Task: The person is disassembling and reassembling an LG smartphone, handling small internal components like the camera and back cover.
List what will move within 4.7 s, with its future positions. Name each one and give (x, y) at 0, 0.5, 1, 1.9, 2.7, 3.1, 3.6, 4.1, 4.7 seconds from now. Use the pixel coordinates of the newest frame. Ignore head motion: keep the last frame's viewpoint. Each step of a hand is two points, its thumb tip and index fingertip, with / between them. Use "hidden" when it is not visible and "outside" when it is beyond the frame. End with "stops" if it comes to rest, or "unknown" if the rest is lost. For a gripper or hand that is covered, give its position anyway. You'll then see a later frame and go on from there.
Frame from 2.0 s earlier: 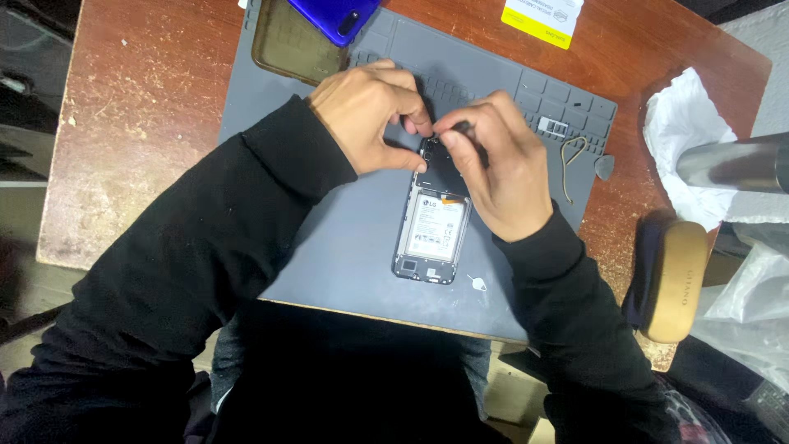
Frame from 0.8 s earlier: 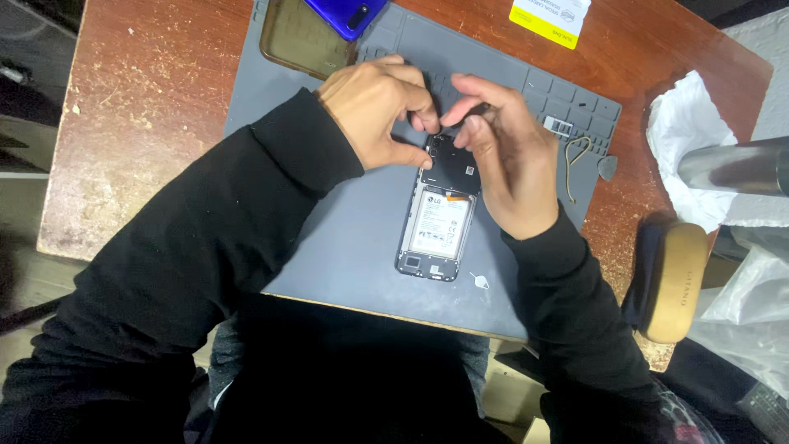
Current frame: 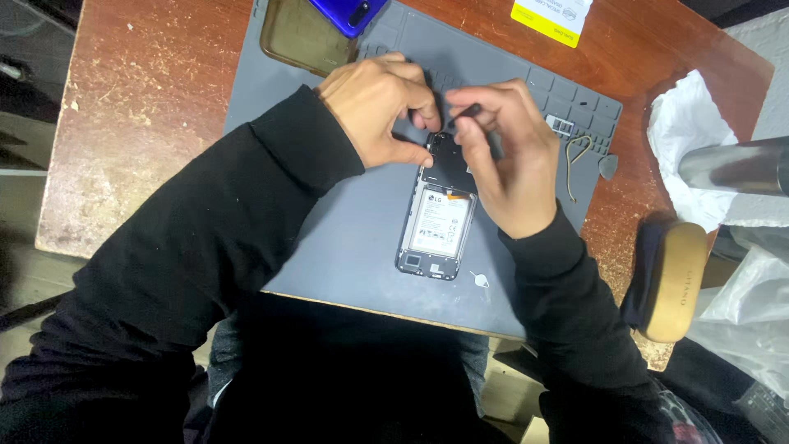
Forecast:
small black precision screwdriver: (464, 116) (472, 120) (469, 116) (469, 118) (494, 116) (501, 120) (502, 121) (507, 122) (498, 123)
left hand: (429, 165)/(427, 129) (429, 141)/(426, 129) (430, 127)/(419, 123) (435, 129)/(428, 132) (434, 125)/(423, 133) (433, 116)/(424, 128) stops
right hand: (465, 116)/(454, 101) (480, 116)/(468, 75) (471, 118)/(457, 97) (458, 121)/(459, 98) (492, 117)/(485, 93) (500, 117)/(492, 97) (504, 118)/(494, 100) (509, 118)/(499, 100) (501, 119)/(491, 101)

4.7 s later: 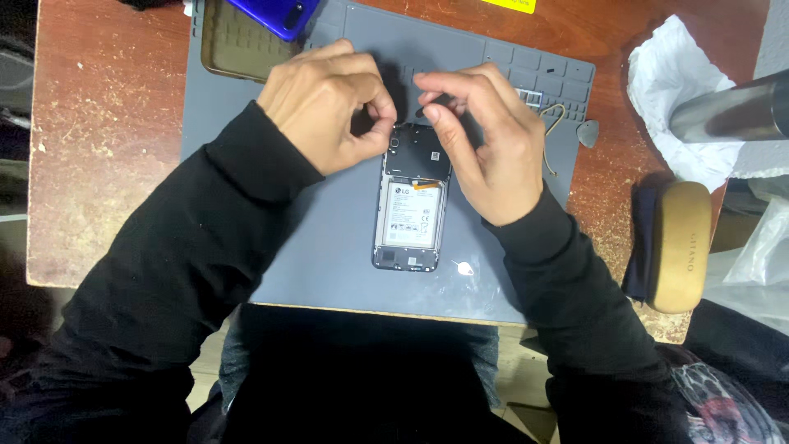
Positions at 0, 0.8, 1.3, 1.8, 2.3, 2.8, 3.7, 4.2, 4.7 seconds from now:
small black precision screwdriver: (432, 105) (418, 107) (423, 106) (424, 107) (422, 109) (422, 109) (413, 102) (420, 101) (410, 129)
left hand: (379, 110)/(375, 121) (378, 118)/(372, 132) (377, 115)/(373, 128) (378, 117)/(376, 126) (379, 115)/(378, 125) (378, 115)/(376, 126) (371, 87)/(366, 97) (373, 103)/(369, 106) (357, 96)/(391, 73)
right hand: (434, 101)/(420, 83) (419, 105)/(407, 91) (422, 104)/(411, 88) (424, 104)/(413, 88) (421, 108)/(410, 91) (421, 107)/(409, 93) (414, 99)/(404, 86) (420, 100)/(415, 88) (407, 126)/(399, 112)

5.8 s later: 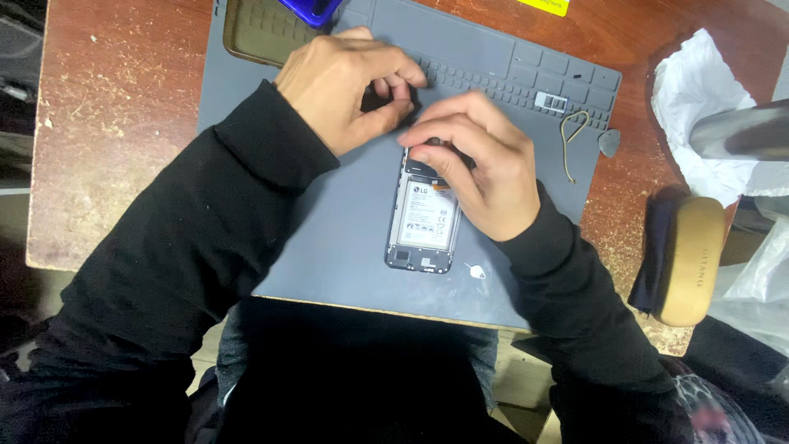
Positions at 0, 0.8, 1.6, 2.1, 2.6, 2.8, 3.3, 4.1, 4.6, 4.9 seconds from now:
left hand: (401, 100)/(416, 86) (399, 97)/(413, 91) (399, 101)/(406, 95) stops
right hand: (414, 146)/(405, 140) (414, 147)/(415, 135) (439, 135)/(417, 127) (428, 133)/(415, 125) (431, 131)/(419, 123) (430, 132)/(418, 124) (431, 131)/(416, 112) (435, 131)/(414, 113) (427, 137)/(408, 125) (429, 137)/(408, 124)

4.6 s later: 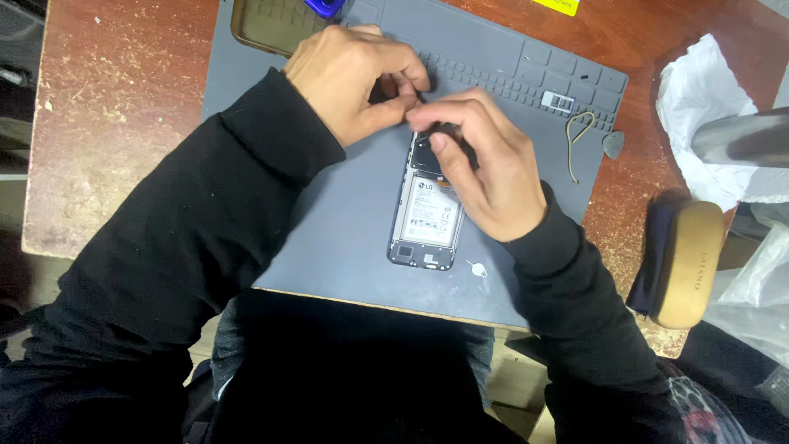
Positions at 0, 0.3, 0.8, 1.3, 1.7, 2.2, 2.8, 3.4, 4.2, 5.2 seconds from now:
small black precision screwdriver: (440, 130) (441, 129) (441, 131) (439, 132) (439, 138) (447, 131) (452, 125) (465, 123) (466, 125) (457, 136)
left hand: (408, 99)/(414, 93) (405, 98)/(416, 94) (412, 102)/(416, 93) (412, 104)/(417, 96) (410, 104)/(413, 96) (404, 123)/(411, 117) (417, 136)/(404, 129) (414, 137)/(410, 128) (415, 127)/(409, 125) (388, 61)/(401, 58)
right hand: (438, 131)/(418, 119) (439, 132)/(419, 118) (439, 132)/(422, 128) (420, 143)/(425, 131) (424, 143)/(415, 126) (446, 130)/(423, 109) (448, 127)/(436, 122) (470, 116)/(453, 117) (473, 119)/(456, 119) (454, 133)/(445, 133)

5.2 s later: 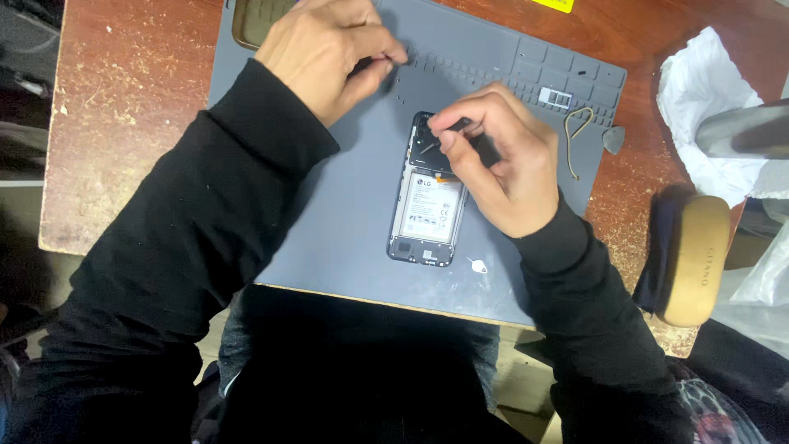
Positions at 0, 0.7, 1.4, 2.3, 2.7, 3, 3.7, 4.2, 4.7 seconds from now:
small black precision screwdriver: (449, 130) (431, 144) (430, 151) (429, 146) (429, 151) (429, 165) (433, 152) (431, 154) (429, 161)
left hand: (384, 61)/(396, 57) (410, 128)/(400, 122) (398, 118)/(400, 116) (402, 122)/(397, 118) (406, 127)/(396, 117) (408, 126)/(396, 117) (402, 120)/(397, 117) (401, 128)/(398, 120) (408, 131)/(397, 119)
right hand: (446, 127)/(437, 127) (427, 145)/(418, 142) (428, 152)/(405, 124) (434, 143)/(413, 134) (423, 158)/(417, 143) (412, 168)/(403, 170) (428, 154)/(405, 125) (424, 159)/(403, 147) (411, 165)/(403, 161)

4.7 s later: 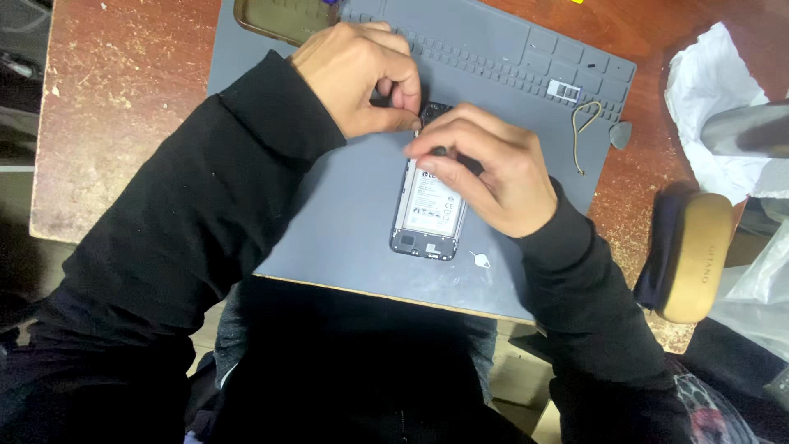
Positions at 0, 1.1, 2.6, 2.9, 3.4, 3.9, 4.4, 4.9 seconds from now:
small black precision screwdriver: (439, 153) (452, 131) (443, 138) (440, 140) (450, 147) (450, 141) (468, 134) (495, 148)
left hand: (415, 122)/(404, 110) (397, 130)/(391, 107) (375, 256)/(376, 204) (363, 353)/(303, 331) (411, 135)/(415, 106) (424, 163)/(409, 145) (421, 147)/(408, 142) (394, 65)/(388, 71)
right hand: (421, 156)/(413, 152) (450, 136)/(428, 132) (439, 142)/(423, 137) (437, 143)/(425, 125) (430, 151)/(424, 149) (446, 143)/(421, 133) (476, 131)/(447, 123) (493, 147)/(476, 133)

